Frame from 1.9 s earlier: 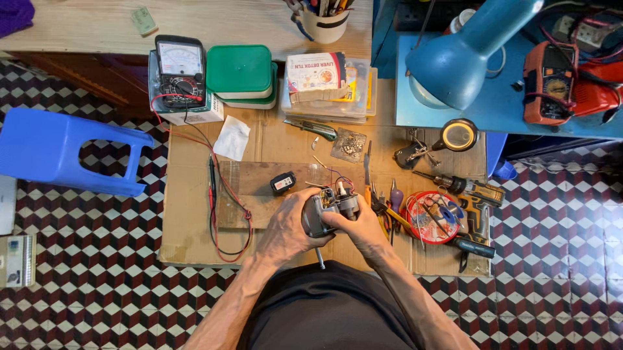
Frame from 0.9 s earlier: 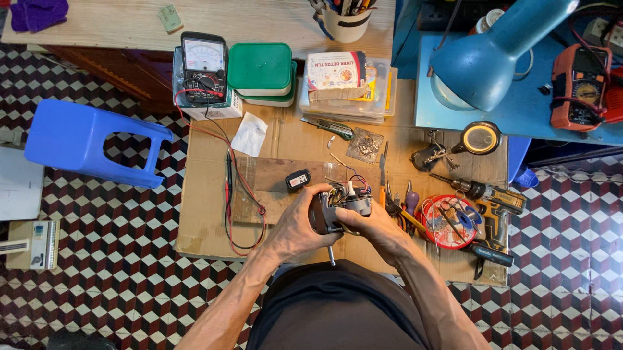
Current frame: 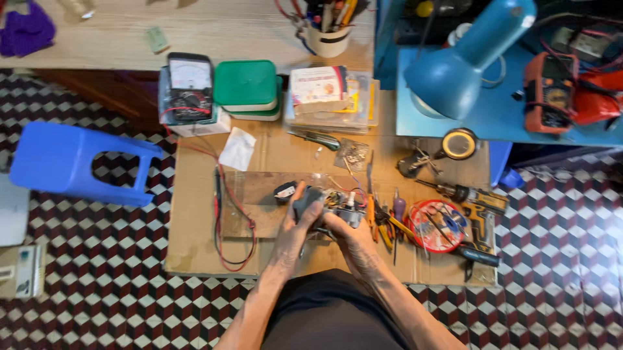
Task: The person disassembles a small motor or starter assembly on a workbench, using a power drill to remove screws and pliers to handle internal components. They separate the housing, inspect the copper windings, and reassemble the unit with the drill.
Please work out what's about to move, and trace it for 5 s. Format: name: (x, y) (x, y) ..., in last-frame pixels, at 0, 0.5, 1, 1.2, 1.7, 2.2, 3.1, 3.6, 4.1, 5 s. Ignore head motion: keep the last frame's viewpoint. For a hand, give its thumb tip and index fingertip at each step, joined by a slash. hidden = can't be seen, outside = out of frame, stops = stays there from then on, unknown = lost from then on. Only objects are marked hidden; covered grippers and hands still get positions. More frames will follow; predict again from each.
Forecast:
fan motor body with shaft and copper windings: (310, 204) (313, 213) (340, 225) (344, 226) (346, 222) (325, 206) (308, 204) stops
grey motor end housing with gearbox: (346, 216) (329, 228) (359, 235) (366, 235) (366, 228) (353, 215) (341, 212) (338, 213) (341, 208) (342, 214)
yellow and black cordless drill: (479, 210) (479, 210) (479, 210) (483, 210) (525, 239) (490, 257) (451, 241) (446, 240) (440, 237) (445, 236)
left hand: (315, 209)/(303, 188) (305, 210)/(318, 203) (329, 213)/(348, 208) (334, 210)/(353, 209) (338, 201)/(360, 211) (323, 196)/(325, 192) (311, 198)/(304, 187) (308, 200)/(301, 186) (308, 199)/(297, 177) (315, 203)/(302, 175)
right hand: (328, 217)/(326, 203) (378, 229)/(377, 209) (474, 222)/(479, 227) (465, 220)/(467, 217) (499, 256)/(503, 250) (463, 269)/(467, 241) (426, 247)/(427, 228) (420, 247)/(419, 233) (421, 239)/(404, 238) (438, 243)/(425, 235)

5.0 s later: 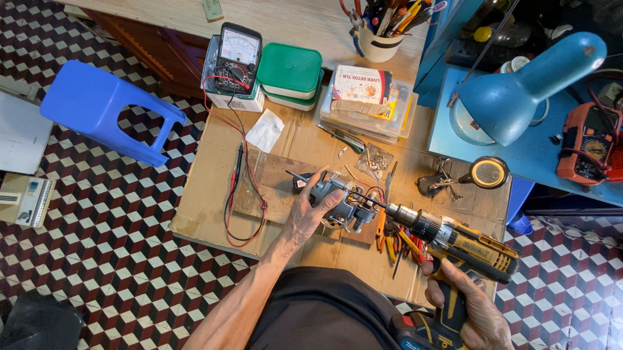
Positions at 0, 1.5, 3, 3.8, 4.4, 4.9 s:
fan motor body with shaft and copper windings: (329, 196) (338, 216) (348, 229) (338, 206) stops
grey motor end housing with gearbox: (360, 213) (358, 231) (374, 247) (361, 223) (357, 222) (360, 229)
yellow and black cordless drill: (459, 257) (502, 309) (487, 242) stops
left hand: (339, 196)/(328, 168) (334, 207)/(341, 205) (352, 222)/(346, 206) (350, 206)/(337, 187) (349, 212)/(334, 186) (354, 220)/(334, 189)
right hand: (448, 263)/(436, 253) (502, 294)/(490, 283) (492, 235)/(498, 243) (367, 207)/(370, 202) (366, 209)/(368, 198) (363, 210)/(367, 203)

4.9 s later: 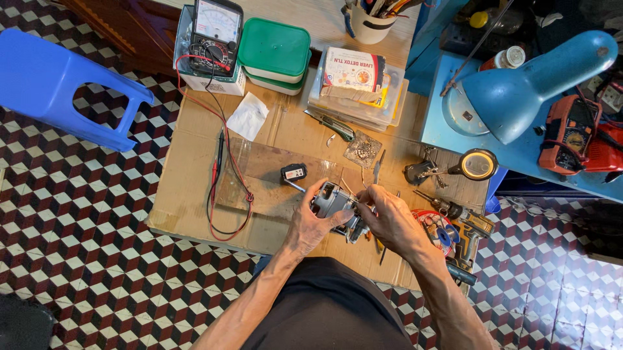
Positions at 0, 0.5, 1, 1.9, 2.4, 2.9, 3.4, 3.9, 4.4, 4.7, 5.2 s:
fan motor body with shaft and copper windings: (330, 201) (330, 202) (330, 201) (329, 201) (328, 200) (329, 200) (328, 199) (337, 201) (342, 202) stops
long thin metal screw: (348, 197) (349, 199) (347, 197) (347, 197) (347, 197) (347, 196) (346, 194) (356, 198) (362, 199) stops
right hand: (358, 205)/(361, 198) (360, 207)/(364, 199) (358, 207)/(362, 200) (355, 207)/(364, 197) (358, 204)/(359, 202) (357, 206)/(365, 201) (356, 204)/(358, 198) (365, 207)/(373, 203) (368, 213)/(374, 201) stops

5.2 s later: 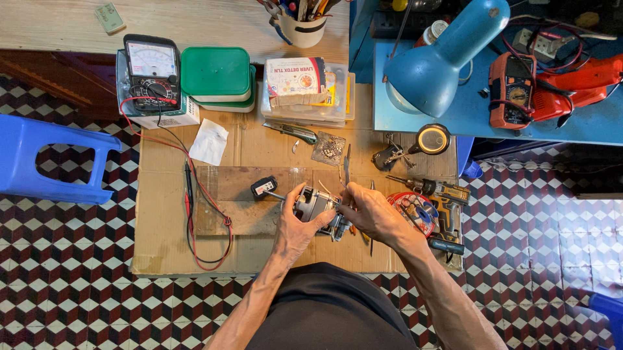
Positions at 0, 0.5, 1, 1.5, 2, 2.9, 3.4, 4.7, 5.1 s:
fan motor body with shaft and copper windings: (313, 206) (313, 206) (316, 205) (316, 202) (319, 207) (307, 217) (318, 212) (320, 204) (322, 203)
grey motor end housing with gearbox: (338, 225) (336, 224) (338, 224) (339, 221) (347, 223) (344, 220) (355, 215) (354, 211) (355, 210)
long thin metal screw: (331, 200) (330, 199) (333, 199) (333, 195) (379, 177) hidden hidden hidden hidden
left hand: (331, 217)/(304, 185) (330, 216)/(303, 185) (334, 217)/(305, 185) (333, 213)/(305, 183) (335, 216)/(308, 189) (320, 219)/(298, 203) (323, 210)/(308, 193) (326, 199)/(313, 185) (329, 199)/(316, 185)
right hand: (341, 208)/(346, 201) (340, 207)/(344, 202) (344, 207)/(348, 201) (345, 202)/(341, 196) (378, 184)/(381, 171) (470, 166)/(455, 173) (345, 215)/(343, 204) (354, 197)/(349, 202) (357, 199)/(354, 202)

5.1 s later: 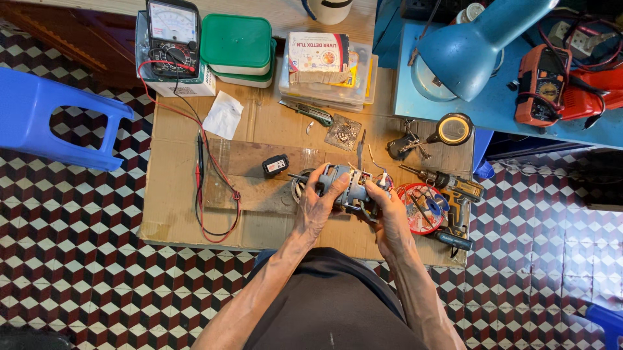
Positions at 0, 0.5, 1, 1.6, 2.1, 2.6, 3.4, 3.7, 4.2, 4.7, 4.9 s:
fan motor body with shaft and copper windings: (335, 184) (331, 187) (332, 189) (315, 192) (299, 184) (276, 168) (297, 134) (314, 138) (339, 143) (344, 144) (343, 146)
grey motor end housing with gearbox: (368, 193) (368, 196) (369, 197) (404, 189) (378, 205) (356, 201) (373, 132) (377, 126) stops
left hand: (343, 179)/(329, 166) (335, 177)/(329, 168) (334, 178)/(332, 171) (310, 178)/(318, 179) (275, 168)/(304, 173) (253, 153)/(285, 163) (275, 116)/(308, 125) (295, 119)/(322, 131) (322, 125)/(345, 134) (333, 130)/(346, 141) (338, 132)/(337, 135)
right hand: (372, 182)/(367, 186) (370, 189)/(372, 187) (367, 197)/(375, 185) (408, 194)/(407, 172) (374, 202)/(382, 198) (349, 196)/(362, 196) (361, 141)/(390, 129) (364, 144)/(379, 132) (360, 149)/(366, 140) (353, 156)/(360, 144) (355, 159)/(360, 149)

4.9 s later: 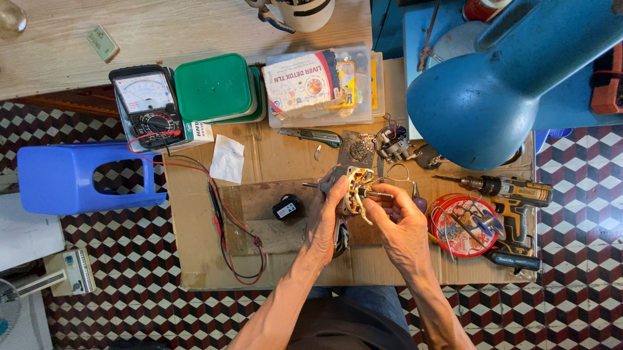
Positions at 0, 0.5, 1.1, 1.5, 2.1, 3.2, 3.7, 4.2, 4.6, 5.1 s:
fan motor body with shaft and copper windings: (350, 191) (349, 191) (351, 194) (351, 200) (350, 206) (346, 204) (348, 205) (350, 205) (351, 204) (346, 204)
left hand: (339, 183)/(344, 173) (354, 191)/(337, 167) (351, 195)/(337, 168) (342, 193)/(342, 175) (326, 190)/(355, 195) (345, 206)/(334, 176) (347, 209)/(337, 176) (351, 209)/(338, 178) (357, 209)/(339, 176) (349, 209)/(330, 182)
right hand: (367, 205)/(372, 188) (389, 206)/(388, 196) (394, 204)/(385, 220) (382, 216)/(386, 214) (373, 225)/(377, 217) (359, 225)/(367, 213) (362, 225)/(369, 215) (364, 227)/(367, 218) (364, 227)/(367, 221) (353, 231)/(360, 228)

